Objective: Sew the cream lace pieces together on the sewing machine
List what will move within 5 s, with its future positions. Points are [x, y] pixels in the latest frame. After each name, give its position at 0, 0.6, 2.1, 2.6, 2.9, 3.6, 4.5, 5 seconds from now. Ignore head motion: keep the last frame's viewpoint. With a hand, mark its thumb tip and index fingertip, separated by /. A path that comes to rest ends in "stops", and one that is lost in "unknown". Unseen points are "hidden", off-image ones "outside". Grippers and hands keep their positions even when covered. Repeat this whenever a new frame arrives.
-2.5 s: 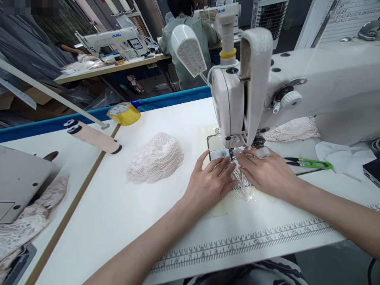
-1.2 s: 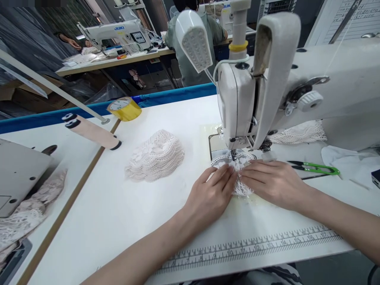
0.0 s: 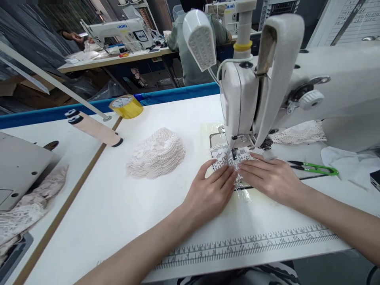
cream lace piece: [234, 162] [232, 155] [220, 152] [232, 193] [235, 199] [243, 201] [249, 209] [275, 240]
left hand: [234, 185]/[242, 174] [236, 180]/[237, 169] [236, 182]/[232, 169] [222, 172]/[217, 167] [221, 171]/[219, 172] [228, 180]/[230, 185] [230, 184]/[233, 188] [256, 230]/[249, 229]
right hand: [248, 173]/[239, 172] [243, 172]/[241, 171] [251, 169]/[234, 162] [256, 182]/[255, 200] [256, 182]/[252, 192] [243, 181]/[236, 171] [248, 187]/[242, 188] [254, 220]/[257, 225]

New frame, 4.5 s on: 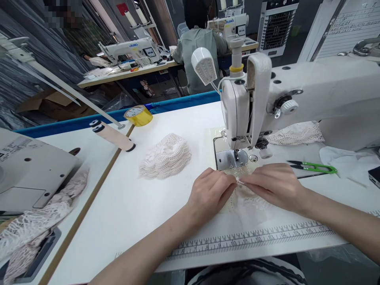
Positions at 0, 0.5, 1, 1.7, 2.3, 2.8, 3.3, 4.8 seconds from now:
cream lace piece: [249, 202] [273, 228] [258, 203] [254, 189] [252, 181] [250, 175] [248, 168] [244, 159]
left hand: [233, 181]/[235, 184] [256, 221]/[250, 220] [239, 185]/[243, 182] [239, 183]/[242, 172] [239, 181]/[241, 170] [240, 179]/[241, 166] [241, 177]/[241, 165] [238, 176]/[242, 170]
right hand: [249, 183]/[242, 183] [254, 210]/[257, 216] [244, 170]/[240, 172] [247, 169]/[246, 160] [248, 166]/[245, 157] [248, 164]/[245, 154] [251, 169]/[246, 163] [250, 165]/[244, 169]

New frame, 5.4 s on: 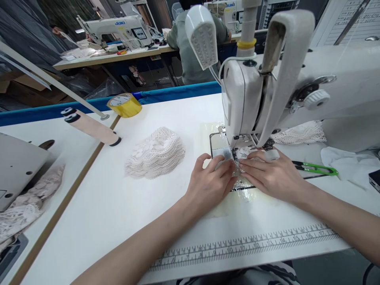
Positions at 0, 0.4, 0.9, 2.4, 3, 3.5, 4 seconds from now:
cream lace piece: [243, 158] [242, 157] [243, 157] [245, 172] [224, 160] [223, 158] [223, 157]
left hand: [235, 174]/[237, 170] [235, 172]/[236, 166] [234, 169]/[236, 164] [237, 177]/[227, 172] [218, 169]/[226, 164] [240, 183]/[241, 166] [241, 185]/[239, 166]
right hand: [245, 172]/[241, 168] [246, 168]/[241, 164] [245, 167]/[241, 157] [264, 155]/[257, 159] [260, 167]/[246, 169] [257, 170]/[242, 171] [255, 170]/[240, 170]

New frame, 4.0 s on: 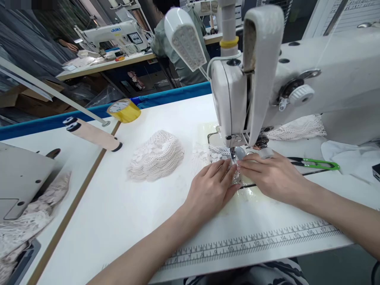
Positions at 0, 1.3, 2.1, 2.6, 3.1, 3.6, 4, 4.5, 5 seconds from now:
cream lace piece: [221, 157] [233, 160] [221, 159] [220, 159] [218, 158] [219, 157] [219, 153] [217, 153] [213, 147]
left hand: [240, 184]/[237, 166] [236, 160]/[236, 159] [233, 177]/[238, 171] [232, 180]/[237, 171] [230, 173]/[236, 164] [235, 181]/[237, 172] [235, 178]/[237, 167] [233, 177]/[235, 166] [228, 170]/[232, 159]
right hand: [254, 169]/[239, 169] [242, 158]/[240, 157] [242, 173]/[239, 172] [245, 173]/[241, 173] [243, 169]/[240, 168] [247, 170]/[239, 167] [246, 166]/[238, 161] [246, 165]/[237, 163] [245, 165]/[239, 157]

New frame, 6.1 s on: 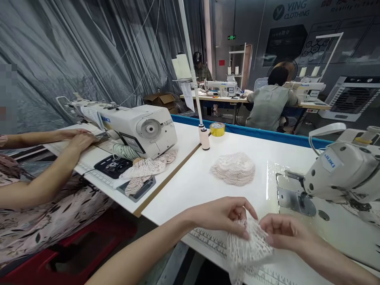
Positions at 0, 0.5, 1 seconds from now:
cream lace piece: [247, 247] [236, 225] [236, 159]
left hand: [257, 248]/[259, 223] [217, 212]/[212, 213] [233, 149]/[230, 152]
right hand: [264, 238]/[262, 237] [246, 211]/[250, 202] [250, 163]/[247, 155]

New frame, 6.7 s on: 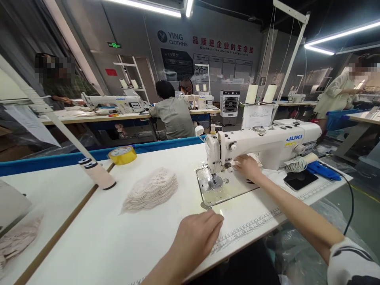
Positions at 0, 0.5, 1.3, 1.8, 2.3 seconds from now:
cream lace piece: [246, 159] [245, 161] [235, 222] [222, 225] [221, 220]
left hand: [217, 224]/[222, 227] [224, 200]/[228, 205] [227, 195]/[224, 195] [221, 205]/[223, 188] [213, 194]/[212, 194]
right hand: [234, 165]/[235, 162] [234, 161]/[236, 159] [247, 211]/[248, 222] [224, 202]/[223, 199] [221, 192]/[219, 190]

